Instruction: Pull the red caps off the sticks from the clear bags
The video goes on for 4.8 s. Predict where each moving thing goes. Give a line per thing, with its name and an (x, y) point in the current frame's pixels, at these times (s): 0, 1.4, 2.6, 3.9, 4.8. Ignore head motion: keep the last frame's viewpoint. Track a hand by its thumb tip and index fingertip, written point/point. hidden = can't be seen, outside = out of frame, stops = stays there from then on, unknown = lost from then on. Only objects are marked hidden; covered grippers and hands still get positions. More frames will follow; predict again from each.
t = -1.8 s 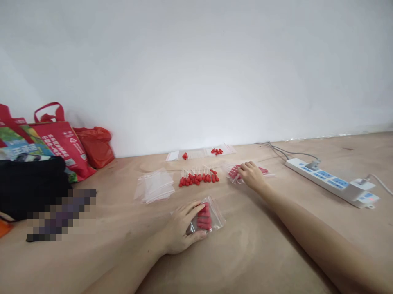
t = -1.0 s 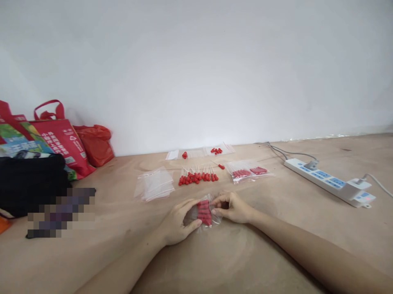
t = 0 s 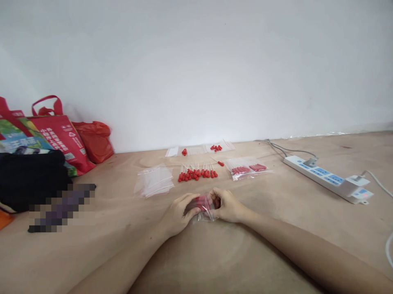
bunch of red-capped sticks: (204, 201) (232, 163) (222, 172) stops
bunch of red-capped sticks: (202, 209) (205, 204) (204, 205) (212, 198) (235, 161)
single red-capped stick: (220, 163) (220, 163) (221, 173) (217, 173) (217, 173)
left hand: (199, 208)/(201, 197) (197, 212)/(200, 198) (196, 214)/(201, 200) (198, 213)/(200, 195) (199, 221)/(207, 204)
right hand: (207, 216)/(210, 204) (229, 163)/(233, 163) (222, 168)/(225, 169) (215, 207)/(209, 200) (240, 162)/(238, 162)

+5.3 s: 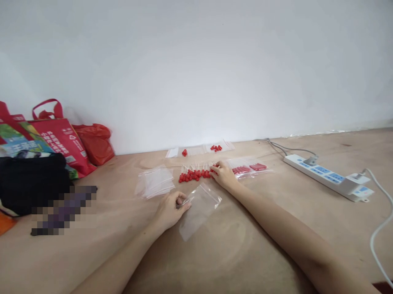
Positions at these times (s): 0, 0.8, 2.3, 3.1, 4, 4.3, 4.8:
clear zip bag: (199, 211) (156, 182) hidden hidden hidden hidden hidden
clear zip bag: (240, 168) (240, 168) (217, 192) (202, 213) (199, 221) stops
bunch of red-capped sticks: hidden hidden (221, 185) (203, 208) (201, 215) stops
bunch of red-capped sticks: hidden hidden (221, 195) (206, 216) (204, 223) stops
left hand: (188, 203)/(185, 199) (150, 185)/(141, 180) (193, 201)/(194, 180) (202, 204)/(201, 197) (205, 205)/(208, 208) stops
right hand: (212, 171)/(210, 170) (245, 176)/(239, 170) (228, 175)/(231, 178) (211, 207)/(213, 188) (208, 216)/(208, 191) stops

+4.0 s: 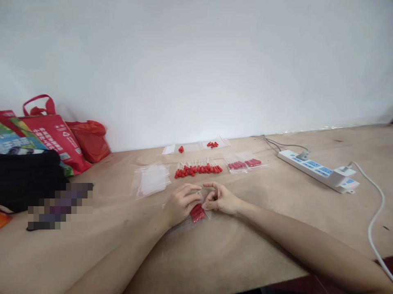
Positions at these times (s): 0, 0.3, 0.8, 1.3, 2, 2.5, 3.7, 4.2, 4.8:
right hand: (202, 209)/(203, 187) (202, 210)/(203, 187) (202, 210)/(203, 187) (202, 211)/(203, 188) (209, 206)/(202, 189) (204, 203)/(203, 189) (209, 204)/(204, 187) (207, 205)/(204, 187) (207, 202)/(201, 196)

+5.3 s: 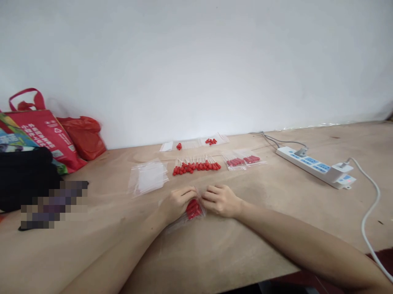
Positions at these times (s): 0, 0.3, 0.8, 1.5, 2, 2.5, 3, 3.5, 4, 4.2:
clear zip bag: (187, 212) (186, 216) (181, 214) (192, 203) (193, 199) (192, 200) (193, 198) (192, 196) stops
bunch of red-capped sticks: (192, 207) (190, 212) (188, 208) (193, 198) (194, 195) (199, 197) (204, 194) (209, 182) (226, 157) (217, 163)
bunch of red-capped sticks: (194, 214) (193, 217) (190, 214) (196, 207) (195, 202) (196, 203) (197, 199) (197, 196) (194, 195) (194, 195)
left hand: (194, 196)/(198, 199) (198, 201)/(196, 204) (192, 198)/(192, 202) (192, 214)/(191, 184) (191, 207)/(194, 185) (193, 209)/(196, 187) (192, 206)/(194, 189) (192, 205)/(192, 189) (190, 204)/(193, 193) (190, 204)/(193, 194)
right hand: (202, 203)/(204, 204) (200, 207)/(205, 208) (201, 208)/(204, 209) (205, 197)/(200, 198) (201, 210)/(197, 196) (202, 207)/(195, 197) (205, 198)/(202, 197) (214, 183)/(213, 177) (227, 158)/(224, 157) (221, 164)/(216, 163)

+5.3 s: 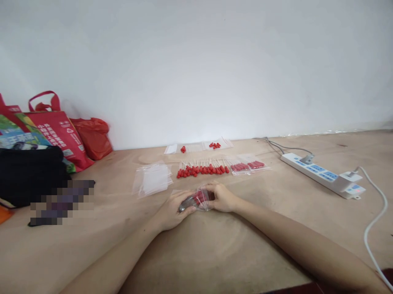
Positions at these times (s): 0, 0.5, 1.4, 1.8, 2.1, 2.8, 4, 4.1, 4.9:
clear zip bag: (195, 202) (196, 201) (195, 201) (195, 200) (195, 201) hidden (142, 187) (138, 191) (140, 194)
clear zip bag of red-capped sticks: (238, 166) (238, 166) (238, 166) (238, 166) (238, 166) (240, 167) (236, 215) (229, 225) (203, 207)
bunch of red-capped sticks: (201, 198) (207, 198) (237, 154) (218, 162) (217, 168) (224, 168) (224, 168) (224, 168) hidden
left hand: (194, 208)/(197, 194) (196, 212)/(197, 190) (196, 212)/(199, 191) (188, 196)/(190, 191) (184, 195)/(185, 190) unknown
right hand: (200, 207)/(197, 196) (205, 210)/(204, 204) (236, 154)/(237, 153) (217, 164)/(213, 162) (215, 170)/(213, 166) (234, 174)/(237, 167) (259, 245)/(246, 239) (253, 253)/(240, 247) (224, 157)/(219, 161)

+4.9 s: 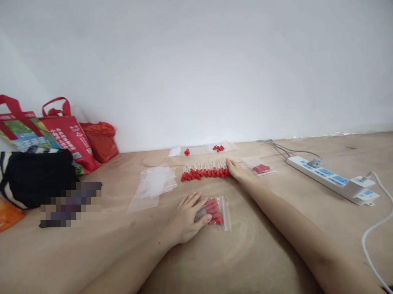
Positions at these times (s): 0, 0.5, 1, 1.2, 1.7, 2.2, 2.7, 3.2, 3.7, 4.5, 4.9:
clear zip bag of red-capped sticks: (211, 212) (204, 206) (206, 207) (209, 207) (205, 211) (207, 212) (207, 212) (206, 211) (207, 210) (205, 209) (203, 210)
left hand: (209, 218)/(208, 199) (207, 217)/(199, 194) (210, 217)/(206, 195) (213, 211)/(209, 192) (215, 190)/(211, 194) (213, 194)/(222, 196) (217, 197)/(219, 199) (215, 193)/(216, 198) (212, 192)/(216, 198) (206, 190)/(214, 193) (212, 192)/(217, 193)
right hand: (228, 160)/(224, 164) (225, 184)/(227, 192) (215, 208)/(218, 205) (218, 201)/(221, 192) (218, 200)/(217, 193) (219, 206)/(220, 188) (218, 209)/(219, 189) (218, 202)/(220, 188) (223, 204)/(220, 188) (223, 202)/(213, 196) (220, 196)/(215, 198)

